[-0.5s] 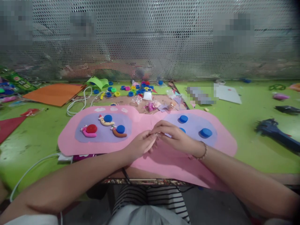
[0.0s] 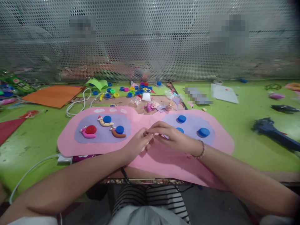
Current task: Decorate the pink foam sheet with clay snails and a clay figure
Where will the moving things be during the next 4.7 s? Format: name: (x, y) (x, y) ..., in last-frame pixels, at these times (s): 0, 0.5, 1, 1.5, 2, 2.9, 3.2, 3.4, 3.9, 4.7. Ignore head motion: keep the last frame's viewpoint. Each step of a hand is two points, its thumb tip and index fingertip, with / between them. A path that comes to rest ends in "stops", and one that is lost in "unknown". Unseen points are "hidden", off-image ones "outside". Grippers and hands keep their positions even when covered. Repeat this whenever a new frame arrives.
pale peach clay roll: (151, 134) (153, 134) (154, 136) (163, 151) (159, 150) stops
small bag of orange-brown clay: (169, 106) (169, 106) (169, 106) (168, 106) (146, 117) (150, 129) (149, 135) (148, 138) stops
left hand: (154, 132)/(152, 136) (153, 132)/(154, 137) (155, 139)/(155, 131) (160, 154)/(169, 154) (149, 130)/(142, 119) (150, 130)/(151, 131) (153, 132)/(154, 138) (157, 138)/(155, 140) (160, 144)/(156, 142) (158, 142)/(155, 141)
right hand: (157, 136)/(145, 133) (169, 117)/(166, 108) (168, 118)/(167, 108) (168, 119)/(168, 106) (161, 128)/(153, 119) (160, 130)/(153, 132) (158, 135)/(155, 141) (158, 135)/(159, 143) (157, 140)/(154, 143) (159, 138)/(155, 140)

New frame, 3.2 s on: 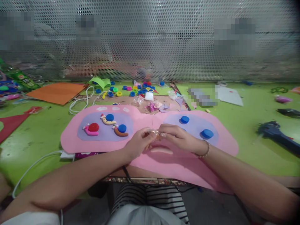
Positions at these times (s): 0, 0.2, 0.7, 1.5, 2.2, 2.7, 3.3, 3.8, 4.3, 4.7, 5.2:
small bag of orange-brown clay: (154, 134) (153, 137) (151, 140) (151, 139) (152, 139) (151, 139) (149, 135) (149, 137) (152, 135) (153, 135) (154, 132)
left hand: (157, 132)/(156, 138) (160, 138)/(158, 140) (163, 143)/(158, 142) (161, 142)/(158, 140) (160, 142)/(157, 141) (161, 142)/(157, 140) (158, 135)/(155, 135) (157, 137)/(155, 137) (160, 138)/(156, 132) stops
right hand: (161, 135)/(158, 141) (161, 134)/(162, 143) (160, 140)/(157, 143) (162, 138)/(157, 140) (161, 140)/(157, 141) (161, 140)/(157, 141) (160, 141)/(152, 136) (158, 140)/(155, 143) (160, 135)/(154, 136) (162, 130)/(162, 133) (166, 126)/(168, 129)

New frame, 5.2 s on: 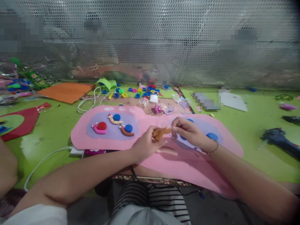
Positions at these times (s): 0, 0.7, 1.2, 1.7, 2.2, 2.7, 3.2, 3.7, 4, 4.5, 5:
small bag of orange-brown clay: (160, 133) (172, 104) (172, 103) (172, 101) stops
small bag of white clay: (154, 98) (154, 98) (150, 99) (155, 107) (166, 123) (167, 136) (165, 133) (163, 132) (161, 130) (160, 127) (163, 131)
left hand: (166, 140)/(162, 132) (168, 151)/(170, 149) (162, 150)/(167, 147) (164, 154)/(169, 146) (166, 154)/(167, 135) (168, 144)/(168, 134) (167, 139)/(167, 135) (163, 138)/(164, 131) (162, 136)/(163, 130) (161, 133)/(160, 129) (163, 137)/(164, 131)
right hand: (173, 128)/(175, 130) (168, 117)/(165, 111) (150, 101)/(152, 97) (155, 93)/(153, 91) (171, 124)/(165, 118) (173, 135)/(164, 123) (169, 133)/(163, 122) (170, 133)/(164, 124) (170, 132)/(165, 122) (170, 130)/(163, 120) (174, 125)/(172, 127)

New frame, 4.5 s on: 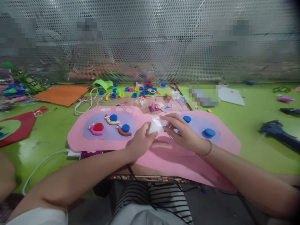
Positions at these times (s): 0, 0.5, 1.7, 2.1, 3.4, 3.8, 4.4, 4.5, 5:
small bag of white clay: (156, 126) (160, 129) (162, 140) (162, 142) (160, 138) (159, 138) (163, 136) (165, 136) (158, 129)
left hand: (157, 131)/(157, 127) (160, 135)/(160, 129) (164, 146)/(162, 140) (165, 148)/(163, 141) unknown
right hand: (167, 128)/(159, 118) (170, 123)/(168, 125) (171, 141)/(171, 146) (171, 144)/(172, 148) (168, 140)/(176, 147) (168, 139)/(175, 147) (168, 136)/(174, 146) (169, 135)/(174, 145) (164, 141)/(165, 146)

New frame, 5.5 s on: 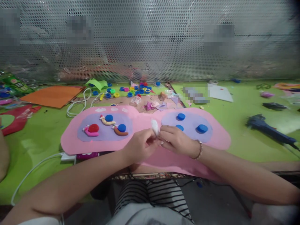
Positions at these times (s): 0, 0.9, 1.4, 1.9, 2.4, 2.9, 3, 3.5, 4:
left hand: (158, 141)/(152, 143) (152, 140)/(150, 145) (153, 139)/(149, 147) (152, 142)/(147, 148) (150, 142)/(146, 150) (150, 142)/(147, 150) (150, 142)/(148, 150) (153, 144)/(148, 152) (156, 142)/(148, 150)

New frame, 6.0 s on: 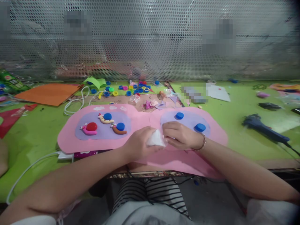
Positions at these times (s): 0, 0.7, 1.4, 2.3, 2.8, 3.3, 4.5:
small bag of white clay: (156, 139) (156, 139) (157, 140) (156, 136) (155, 133) (156, 138) (152, 123)
left hand: (162, 148)/(158, 133) (162, 149)/(158, 134) (162, 147)/(158, 138) (158, 140)/(152, 138) (156, 137)/(151, 136) (159, 143)/(153, 137) (148, 132)/(151, 118)
right hand: (166, 139)/(169, 142) (165, 141)/(169, 145) (164, 141)/(166, 146) (156, 137)/(164, 143) (158, 130)/(166, 136) (159, 135)/(168, 142) (157, 127)/(156, 122)

